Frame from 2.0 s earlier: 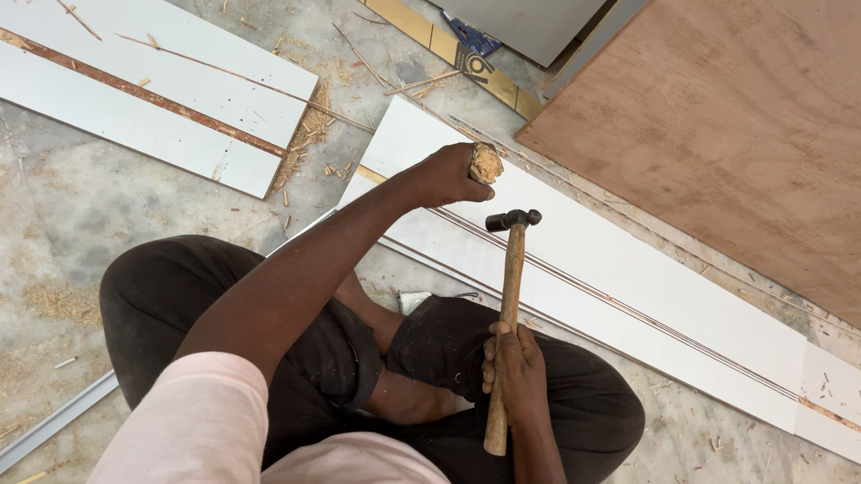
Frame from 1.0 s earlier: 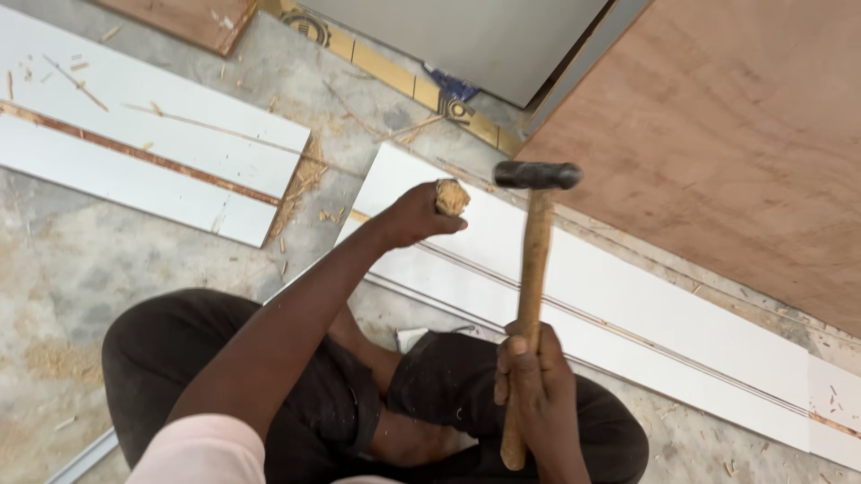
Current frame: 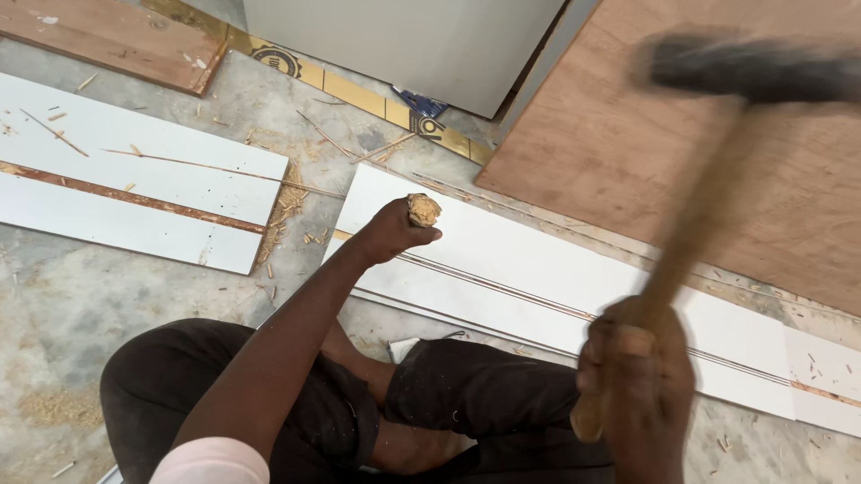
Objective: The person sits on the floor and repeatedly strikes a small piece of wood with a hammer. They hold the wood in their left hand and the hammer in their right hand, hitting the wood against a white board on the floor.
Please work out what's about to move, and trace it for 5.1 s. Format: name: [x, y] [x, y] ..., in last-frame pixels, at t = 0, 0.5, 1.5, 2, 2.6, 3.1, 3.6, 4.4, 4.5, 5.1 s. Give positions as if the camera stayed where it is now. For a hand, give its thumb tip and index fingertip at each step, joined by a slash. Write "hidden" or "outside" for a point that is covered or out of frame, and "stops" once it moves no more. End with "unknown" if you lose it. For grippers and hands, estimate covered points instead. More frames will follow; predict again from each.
ball-peen hammer with wooden handle: [683, 242] [620, 271] [503, 335] [491, 332] [491, 333] [494, 333] [502, 326] [502, 308] [517, 310] [513, 316]
chisel with frayed wooden handle: [420, 215] [422, 217] [420, 193] [420, 214] [414, 215] [419, 207] [428, 215] [435, 222] [425, 211] [439, 216]
left hand: [440, 237]/[434, 226] [440, 239]/[434, 223] [423, 221]/[419, 203] [435, 239]/[428, 222] [431, 237]/[423, 221] [438, 226]/[427, 217] [438, 240]/[431, 230] [447, 249]/[440, 233] [442, 239]/[428, 228] [460, 245]/[448, 225]
right hand: [626, 325]/[594, 326] [583, 329]/[565, 329] [500, 337]/[484, 357] [486, 337]/[472, 355] [489, 338]/[473, 357] [491, 339]/[478, 356] [498, 339]/[484, 355] [493, 321]/[485, 341] [509, 323]/[497, 340] [507, 322]/[492, 339]

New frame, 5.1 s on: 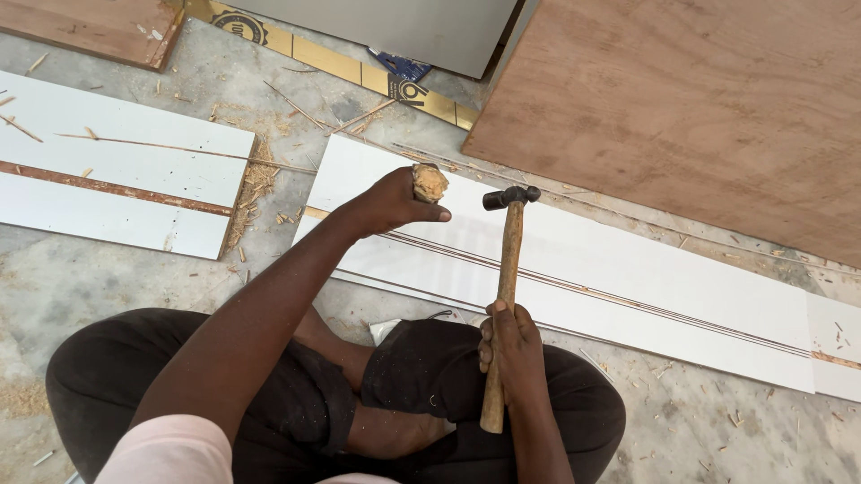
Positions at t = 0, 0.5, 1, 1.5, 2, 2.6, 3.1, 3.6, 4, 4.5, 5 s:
ball-peen hammer with wooden handle: [506, 293] [504, 292] [502, 292] [499, 294] [497, 292] [500, 300] [528, 274] [541, 267] [470, 296] [495, 302] [507, 309]
chisel with frayed wooden handle: [425, 188] [420, 193] [421, 198] [423, 197] [422, 197] [419, 192] [415, 195] [412, 191] [413, 195] [427, 204] [416, 166]
left hand: [447, 219]/[436, 198] [442, 224]/[433, 200] [441, 227]/[433, 210] [442, 227]/[431, 210] [441, 226]/[432, 210] [434, 220]/[425, 209] [431, 219]/[426, 207] [428, 217]/[428, 199] [429, 222]/[428, 203] [435, 232]/[438, 210] [434, 200]/[428, 177]
right hand: [499, 299]/[484, 317] [498, 300]/[484, 314] [497, 300]/[484, 315] [493, 301]/[482, 317] [491, 299]/[481, 317] [494, 314]/[482, 334] [523, 308]/[509, 325] [521, 306]/[511, 319] [469, 322]/[469, 340] [484, 311]/[474, 333] [500, 315]/[486, 331]

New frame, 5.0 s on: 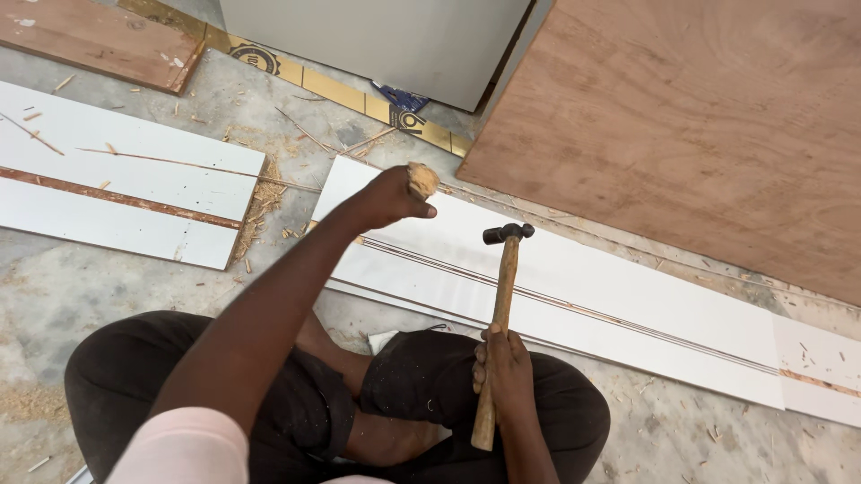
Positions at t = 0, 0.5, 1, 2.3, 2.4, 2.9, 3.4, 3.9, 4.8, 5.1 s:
ball-peen hammer with wooden handle: [500, 320] [490, 318] [497, 301] [473, 306] stops
chisel with frayed wooden handle: [417, 186] [401, 200] [409, 204] [408, 194] [413, 201] [423, 211] [449, 243] [410, 196] [431, 214] [426, 212]
left hand: [433, 216]/[427, 195] [421, 227]/[412, 209] [427, 231]/[420, 211] [430, 224]/[418, 206] [433, 228]/[422, 209] [439, 239]/[435, 216] [449, 272]/[450, 251] [431, 224]/[421, 208] [444, 245]/[438, 224] [441, 242]/[435, 223]
right hand: [494, 325]/[481, 341] [483, 326]/[474, 346] [486, 323]/[474, 338] [463, 311]/[455, 331] [464, 312]/[455, 328] [462, 312]/[455, 331] stops

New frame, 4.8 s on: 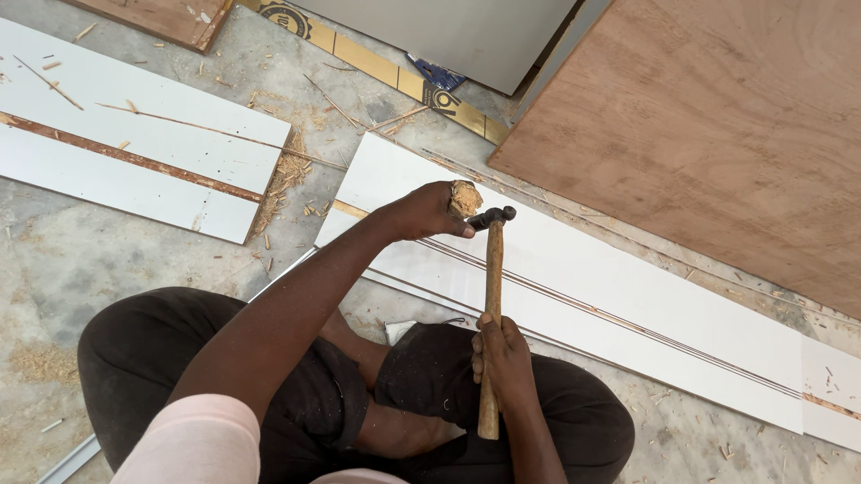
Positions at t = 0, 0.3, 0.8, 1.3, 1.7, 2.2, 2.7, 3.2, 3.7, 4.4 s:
ball-peen hammer with wooden handle: [492, 307] [493, 305] [516, 303] [543, 299] [500, 306] [502, 310] [516, 316] [508, 323] [497, 325] [500, 326]
chisel with frayed wooden handle: [460, 203] [455, 200] [454, 200] [456, 203] [455, 200] [453, 204] [460, 206] [468, 200] [436, 186] [419, 188]
left hand: [472, 237]/[467, 214] [469, 233]/[464, 212] [466, 233]/[463, 211] [469, 233]/[467, 211] [468, 233]/[466, 209] [462, 235]/[463, 208] [463, 239]/[464, 216] [472, 228]/[471, 204] [454, 216]/[448, 193] [442, 216]/[432, 206]
right hand: [483, 313]/[475, 330] [483, 314]/[475, 331] [506, 320]/[493, 336] [536, 331]/[521, 343] [480, 334]/[482, 348] [490, 331]/[484, 339] [506, 327]/[493, 346] [501, 330]/[484, 345] [491, 331]/[476, 348] [493, 334]/[483, 356]

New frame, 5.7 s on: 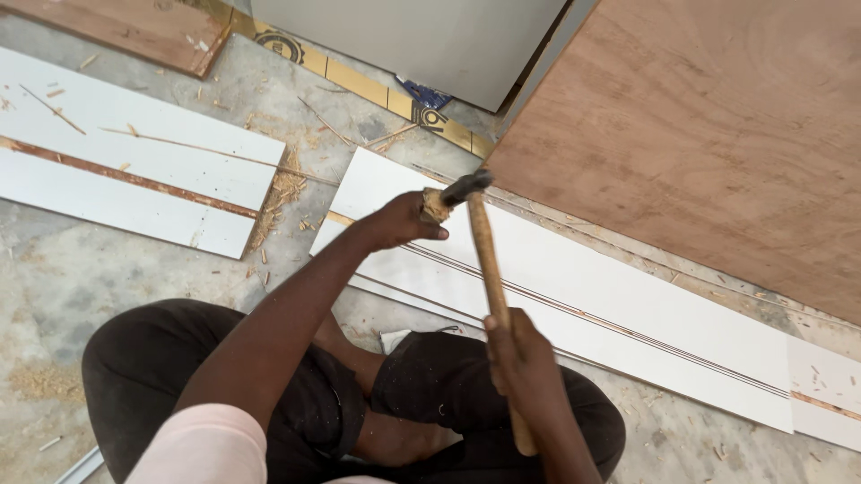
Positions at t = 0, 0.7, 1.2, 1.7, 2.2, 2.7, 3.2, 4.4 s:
chisel with frayed wooden handle: [430, 208] [445, 208] [379, 158] [370, 179] [332, 171] [294, 144] [344, 172] [451, 198]
left hand: [446, 233]/[445, 210] [444, 241]/[447, 217] [401, 188]/[388, 174] [399, 192]/[386, 183] [357, 187]/[345, 178] [326, 166]/[313, 149] [369, 192]/[357, 182] [472, 227]/[462, 202]
right hand: [487, 315]/[489, 339] [505, 321]/[493, 336] [499, 317]/[486, 334] [496, 315]/[484, 332] [495, 320]/[484, 336] [490, 317]/[482, 336] stops

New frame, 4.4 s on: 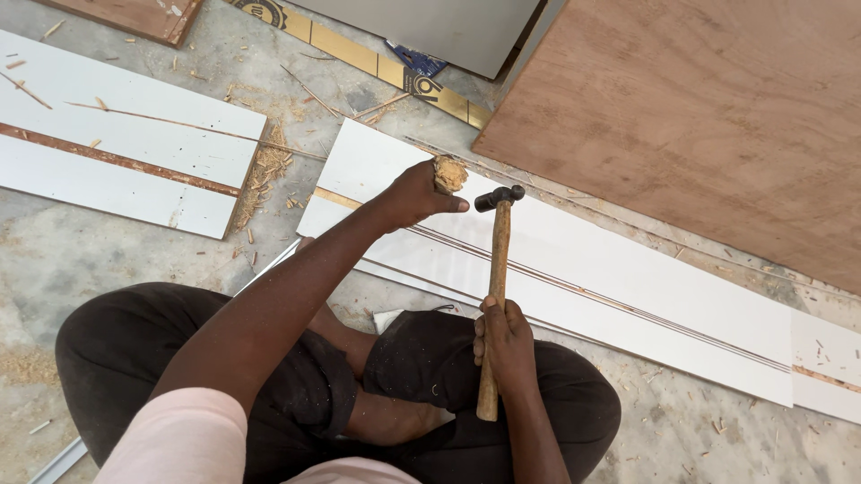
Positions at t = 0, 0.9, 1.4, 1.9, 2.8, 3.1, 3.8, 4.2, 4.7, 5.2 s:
ball-peen hammer with wooden handle: [496, 288] [496, 290] [495, 288] [495, 290] [525, 268] [662, 233] [568, 260] [525, 281] [551, 274] [505, 299]
chisel with frayed wooden handle: [444, 179] [451, 187] [453, 188] [448, 182] [441, 178] [444, 179] [438, 183] [443, 186] [449, 193] [451, 201]
left hand: [466, 208]/[456, 183] [467, 219]/[458, 193] [469, 219]/[458, 198] [463, 215]/[456, 193] [458, 208]/[453, 184] [459, 212]/[456, 188] [453, 214]/[451, 187] [453, 220]/[454, 189] [457, 227]/[461, 198] [454, 231]/[459, 201]
right hand: [488, 296]/[479, 315] [487, 299]/[477, 316] [487, 297]/[478, 315] [487, 299]/[479, 317] [518, 293]/[509, 314] [540, 306]/[531, 314] [554, 292]/[538, 306] [513, 307]/[503, 315] [506, 314]/[499, 324] [492, 315]/[485, 338]

